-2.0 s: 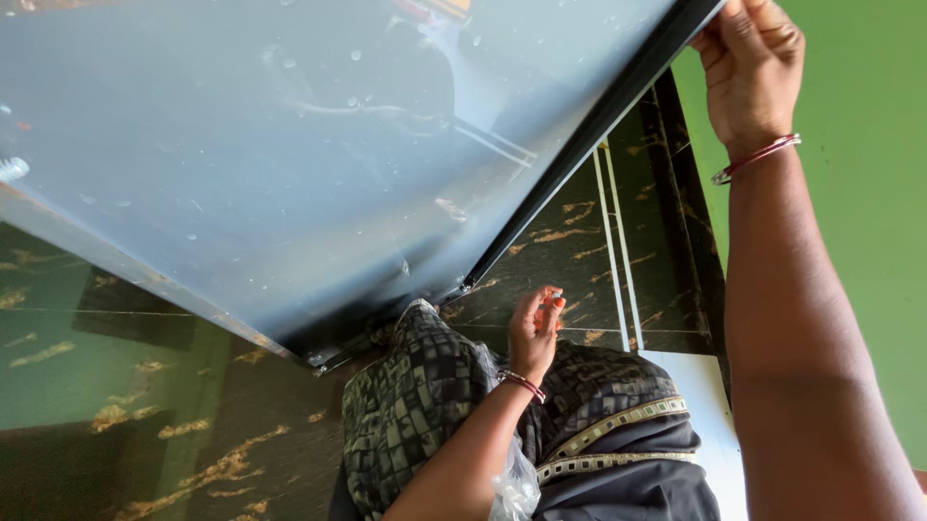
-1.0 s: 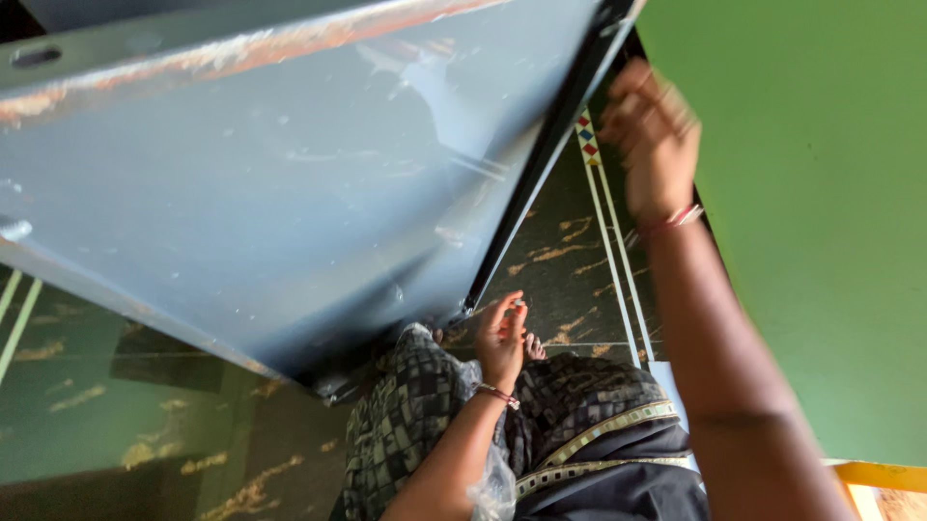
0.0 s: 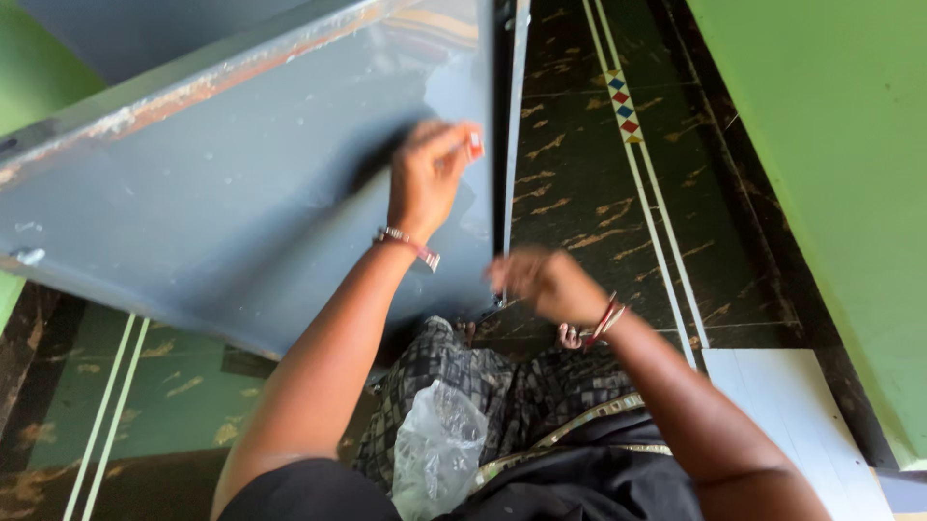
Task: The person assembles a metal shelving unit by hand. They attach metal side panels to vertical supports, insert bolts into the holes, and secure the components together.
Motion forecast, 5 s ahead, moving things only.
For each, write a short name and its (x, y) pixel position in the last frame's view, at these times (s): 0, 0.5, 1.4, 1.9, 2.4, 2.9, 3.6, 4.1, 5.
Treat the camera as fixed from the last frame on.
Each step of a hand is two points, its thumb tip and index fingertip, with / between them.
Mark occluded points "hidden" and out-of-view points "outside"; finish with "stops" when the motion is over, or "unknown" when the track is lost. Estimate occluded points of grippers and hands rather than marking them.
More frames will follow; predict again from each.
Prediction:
small silver nut: (475, 139) (501, 37) (482, 141) (513, 250) (499, 264) (486, 286) hidden hidden outside
short silver bolt: hidden (531, 36) (531, 212) hidden hidden hidden (603, 252) outside outside
left hand: (468, 144)/(478, 128) (502, 46)/(498, 23) (483, 154)/(478, 126) (515, 252)/(512, 241) (501, 262)/(498, 256) (487, 289)/(484, 283) (509, 264)/(506, 257) (536, 123)/(528, 102) outside
right hand: (501, 284)/(491, 277) (542, 51)/(534, 37) unknown

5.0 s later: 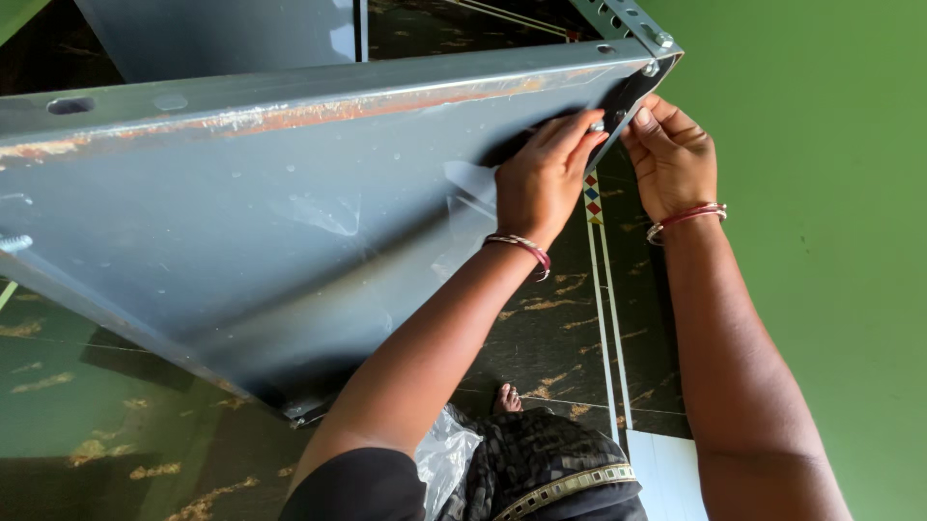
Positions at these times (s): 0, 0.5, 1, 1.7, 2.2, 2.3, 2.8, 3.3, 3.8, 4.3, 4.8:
small silver nut: (597, 126) (611, 117) hidden hidden hidden hidden hidden (617, 125) stops
short silver bolt: (629, 124) (633, 124) (654, 134) hidden hidden hidden hidden hidden hidden hidden hidden
left hand: (601, 135)/(598, 110) (598, 128)/(612, 97) (599, 124)/(626, 101) (609, 127)/(632, 101) (589, 118)/(660, 76) (592, 120)/(659, 77) (602, 128)/(666, 94) (592, 134)/(630, 85) (571, 155)/(625, 91) (573, 158)/(615, 95) (570, 147)/(620, 77)
right hand: (645, 113)/(635, 102) (647, 122)/(635, 95) (648, 142)/(654, 92) (647, 156)/(653, 105) (633, 146)/(646, 107) (632, 146)/(644, 109) (634, 148)/(642, 114) (637, 153)/(645, 116) (638, 153)/(647, 116) (637, 155)/(646, 117) (637, 154)/(654, 106)

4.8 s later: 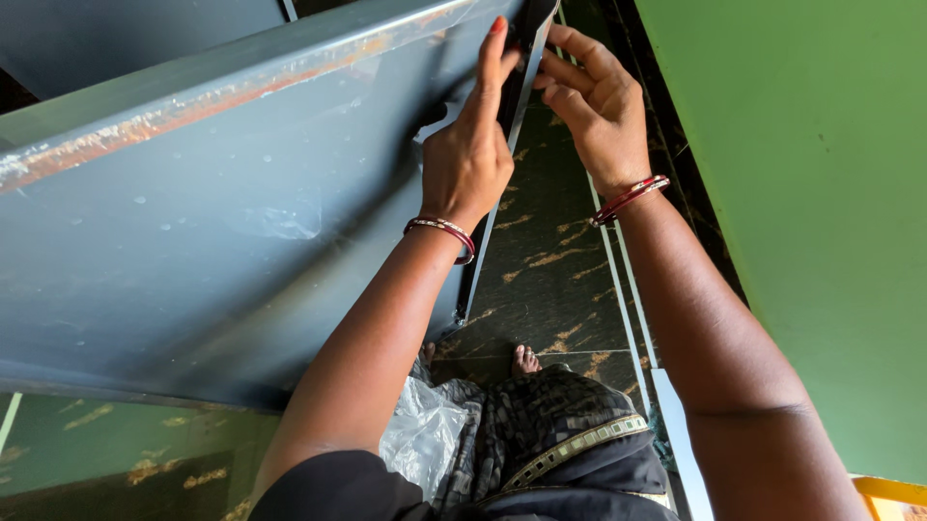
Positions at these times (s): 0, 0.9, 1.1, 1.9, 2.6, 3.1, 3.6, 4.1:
left hand: (475, 108)/(476, 21) (486, 110)/(485, 22) (482, 105)/(473, 19) (488, 103)/(458, 14) (490, 108)/(467, 17) (486, 107)/(457, 21) stops

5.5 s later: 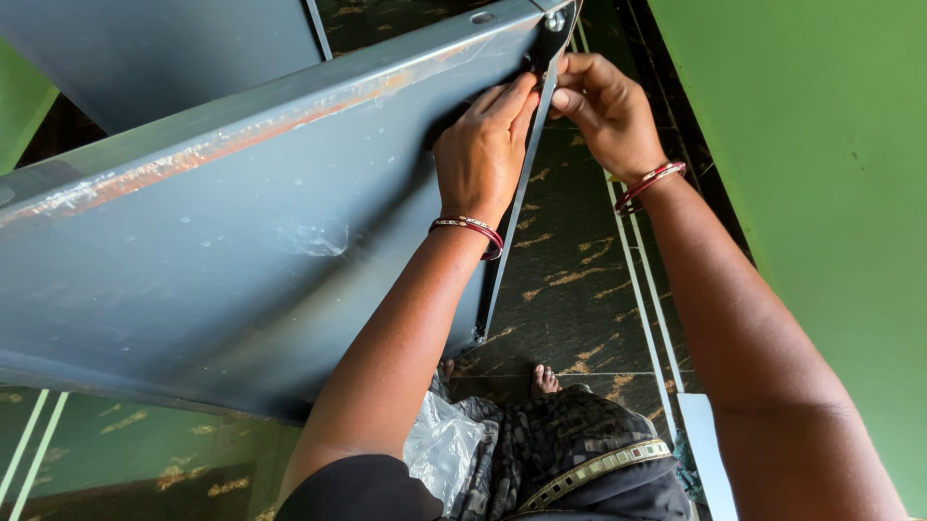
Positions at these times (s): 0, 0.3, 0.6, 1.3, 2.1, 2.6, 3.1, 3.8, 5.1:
left hand: (535, 97)/(534, 74) (536, 97)/(538, 71) (536, 104)/(540, 72) (539, 102)/(539, 75) (526, 107)/(538, 83) (523, 105)/(534, 71) (518, 112)/(536, 80) (531, 85)/(521, 113) (536, 79)/(529, 114)
right hand: (556, 93)/(551, 71) (557, 85)/(547, 66) (564, 66)/(547, 72) (564, 67)/(536, 67) (562, 72)/(536, 53) (558, 77)/(546, 72) (557, 77)/(527, 66) (548, 79)/(530, 87) (554, 79)/(547, 82)

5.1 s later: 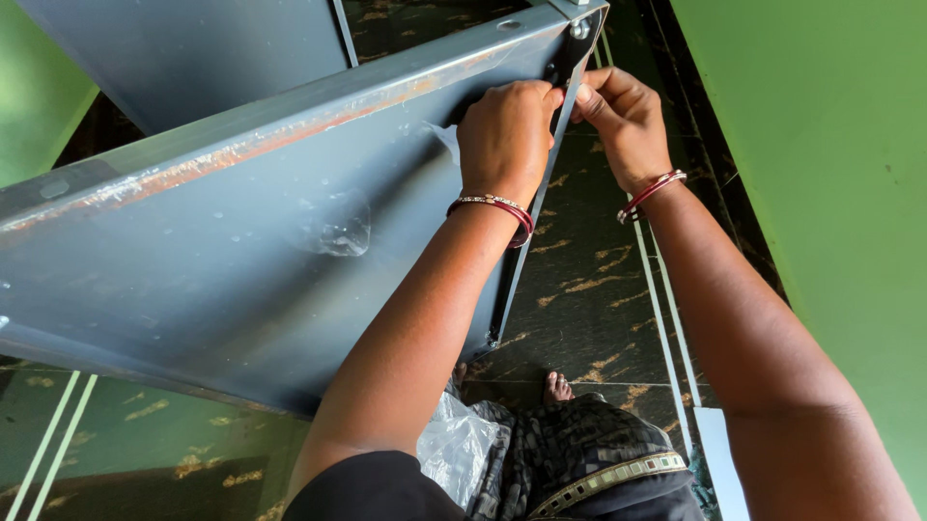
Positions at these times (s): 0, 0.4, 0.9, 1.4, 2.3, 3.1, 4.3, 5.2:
left hand: (562, 88)/(554, 122) (563, 92)/(554, 94) (559, 101)/(552, 92) (573, 97)/(549, 48) (568, 109)/(561, 68) (559, 103)/(565, 49) (547, 106)/(589, 63) (539, 96)/(559, 30)
right hand: (579, 88)/(572, 91) (582, 83)/(576, 87) (581, 90)/(574, 87) (578, 86)/(568, 89) (578, 90)/(577, 89) (577, 92)/(561, 83) (582, 91)/(560, 95) (575, 83)/(549, 70)

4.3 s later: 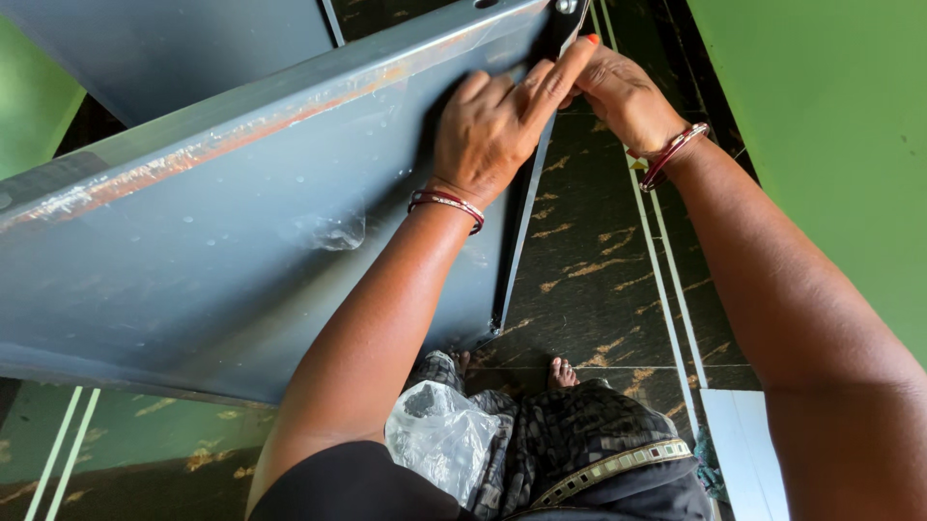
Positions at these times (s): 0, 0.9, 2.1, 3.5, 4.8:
clear plastic bag of fasteners: (442, 439) (442, 439) outside (520, 376) (516, 379)
left hand: (535, 85)/(576, 38) (526, 75)/(542, 3) (426, 513)/(442, 494) (497, 338)/(507, 332) (555, 400)/(562, 392)
right hand: (572, 68)/(549, 72) (564, 60)/(537, 46) (514, 388)/(511, 382) (541, 355)/(538, 348) (517, 357)/(511, 350)

